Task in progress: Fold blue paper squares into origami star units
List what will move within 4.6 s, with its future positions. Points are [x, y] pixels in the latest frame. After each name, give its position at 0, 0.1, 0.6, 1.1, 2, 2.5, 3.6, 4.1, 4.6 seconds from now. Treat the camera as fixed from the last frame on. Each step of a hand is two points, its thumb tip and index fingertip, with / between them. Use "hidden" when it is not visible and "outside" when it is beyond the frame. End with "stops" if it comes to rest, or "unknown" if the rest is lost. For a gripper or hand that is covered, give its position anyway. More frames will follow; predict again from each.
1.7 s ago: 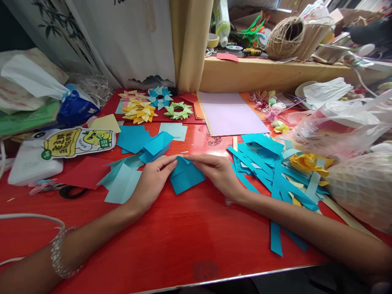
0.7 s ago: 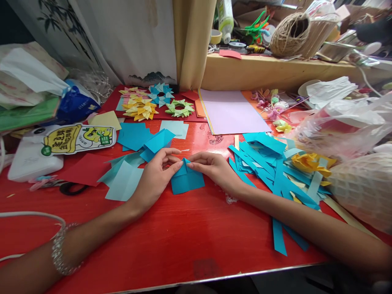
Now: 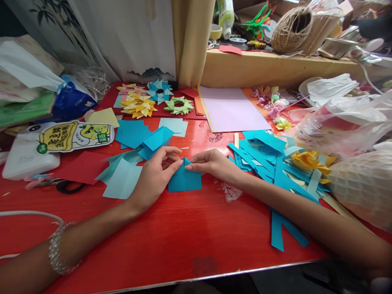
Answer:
bright blue origami paper: [185, 176] [185, 177] [186, 182] [186, 177] [192, 161] [192, 170] [191, 174] [191, 174] [192, 178]
left hand: [183, 160]/[182, 154] [184, 160]/[183, 154] [187, 160]/[185, 166] [179, 154]/[178, 162] [183, 158]/[180, 154] [184, 159]/[187, 163] [185, 161]/[185, 167] stops
right hand: [186, 167]/[186, 171] [186, 168]/[186, 171] [185, 172]/[188, 173] [188, 162]/[194, 169] [196, 151]/[191, 156] [195, 157]/[186, 149] [187, 163]/[187, 172] [188, 161]/[195, 174] [186, 165]/[194, 176]

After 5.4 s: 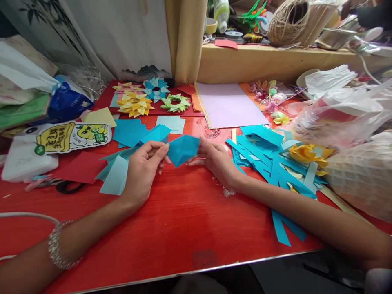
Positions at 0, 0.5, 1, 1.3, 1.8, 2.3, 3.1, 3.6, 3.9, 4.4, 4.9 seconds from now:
bright blue origami paper: [183, 150] [186, 147] [187, 152] [184, 157] [185, 160] [187, 163] [187, 167] [185, 169] [187, 163] [191, 171] [185, 159]
left hand: [171, 146]/[171, 151] [185, 157]/[182, 156] [185, 157]/[183, 159] [182, 155]/[177, 159] [179, 153]/[179, 149] [176, 153]/[182, 150] [181, 152]/[184, 157] [181, 153]/[180, 160] [180, 153]/[178, 157] [187, 161]/[184, 167] [178, 150]/[177, 149]
right hand: [197, 142]/[192, 153] [188, 154]/[186, 157] [188, 155]/[186, 159] [189, 153]/[192, 162] [191, 151]/[188, 151] [194, 150]/[188, 150] [189, 155]/[188, 158] [189, 156]/[186, 163] [191, 150]/[188, 158] [190, 154]/[189, 163] [187, 157]/[183, 157]

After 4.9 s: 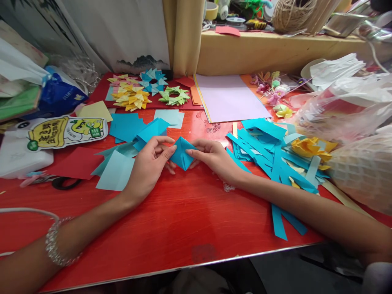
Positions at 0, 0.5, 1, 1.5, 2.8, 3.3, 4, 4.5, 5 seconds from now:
bright blue origami paper: [183, 154] [184, 151] [178, 151] [180, 150] [182, 157] [180, 164] [183, 152] [184, 148] [184, 147]
left hand: [176, 145]/[175, 143] [181, 150]/[181, 147] [168, 144]/[172, 146] [182, 154]/[176, 131] [183, 154]/[181, 151] [183, 153]/[178, 159] [181, 153]/[175, 156] [179, 150]/[179, 145] [179, 148]/[180, 144]
right hand: [186, 151]/[181, 152] [188, 149]/[184, 146] [190, 152]/[181, 149] [186, 155]/[187, 148] [187, 150]/[187, 155] [184, 156]/[186, 160] [188, 148]/[188, 154] [189, 147]/[188, 150] [193, 144]/[188, 140]

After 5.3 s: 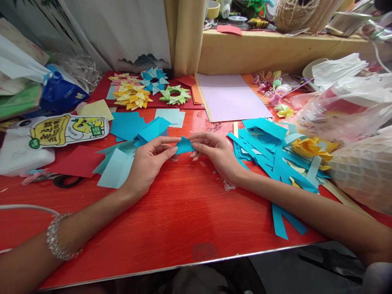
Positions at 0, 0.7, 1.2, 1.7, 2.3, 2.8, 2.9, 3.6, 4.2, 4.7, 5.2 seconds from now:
bright blue origami paper: [184, 146] [184, 147] [186, 149] [183, 150] [182, 154] [182, 153] [182, 154] [181, 158] [185, 158] [175, 149] [176, 149]
left hand: [179, 147]/[181, 141] [177, 148]/[183, 149] [183, 149]/[182, 153] [182, 149]/[182, 157] [185, 156]/[182, 159] [184, 151]/[181, 155] [183, 150]/[180, 154] [183, 150]/[174, 162] [188, 162]/[196, 143] [182, 152]/[181, 144] [183, 151]/[181, 149]
right hand: [193, 144]/[189, 140] [190, 145]/[187, 139] [187, 150]/[185, 148] [188, 147]/[187, 149] [187, 149]/[188, 153] [186, 153]/[188, 158] [186, 153]/[187, 159] [184, 162]/[193, 171] [186, 155]/[185, 165] [188, 151]/[182, 149] [183, 161]/[177, 163]

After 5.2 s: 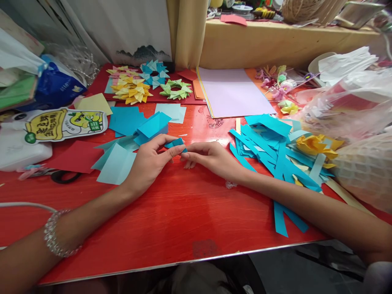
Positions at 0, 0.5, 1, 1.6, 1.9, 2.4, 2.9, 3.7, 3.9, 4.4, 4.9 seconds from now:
bright blue origami paper: [176, 145] [180, 141] [182, 141] [180, 144] [183, 144] [182, 146] [182, 151] [183, 161] [181, 161] [184, 150] [187, 133]
left hand: [184, 147]/[182, 145] [175, 143]/[180, 133] [175, 141]/[180, 135] [173, 138]/[179, 147] [179, 139]/[177, 150] [178, 140]/[175, 153] [185, 148]/[180, 156] [185, 154]/[179, 166] [183, 153]/[176, 163] [182, 147]/[187, 151] [173, 148]/[174, 142]
right hand: [184, 157]/[178, 159] [185, 150]/[184, 159] [186, 151]/[184, 156] [185, 153]/[186, 159] [184, 154]/[185, 159] [183, 155]/[183, 163] [183, 160]/[186, 165] [183, 165]/[188, 172] [183, 164]/[191, 171] [184, 156]/[192, 164] [191, 138]/[193, 150]

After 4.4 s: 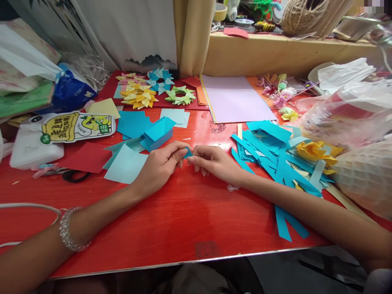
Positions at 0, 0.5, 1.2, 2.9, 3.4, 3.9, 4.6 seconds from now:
bright blue origami paper: [188, 153] [192, 137] [199, 146] [200, 137] stops
pale blue paper square: [125, 165] [125, 165] hidden [124, 210] hidden hidden [172, 240]
left hand: [186, 150]/[191, 154] [177, 151]/[179, 145] unknown
right hand: [188, 158]/[195, 166] [196, 142]/[197, 153] [214, 124]/[218, 152] [203, 133]/[197, 148] [198, 138]/[197, 154] [194, 145]/[193, 158] [194, 150]/[188, 149]

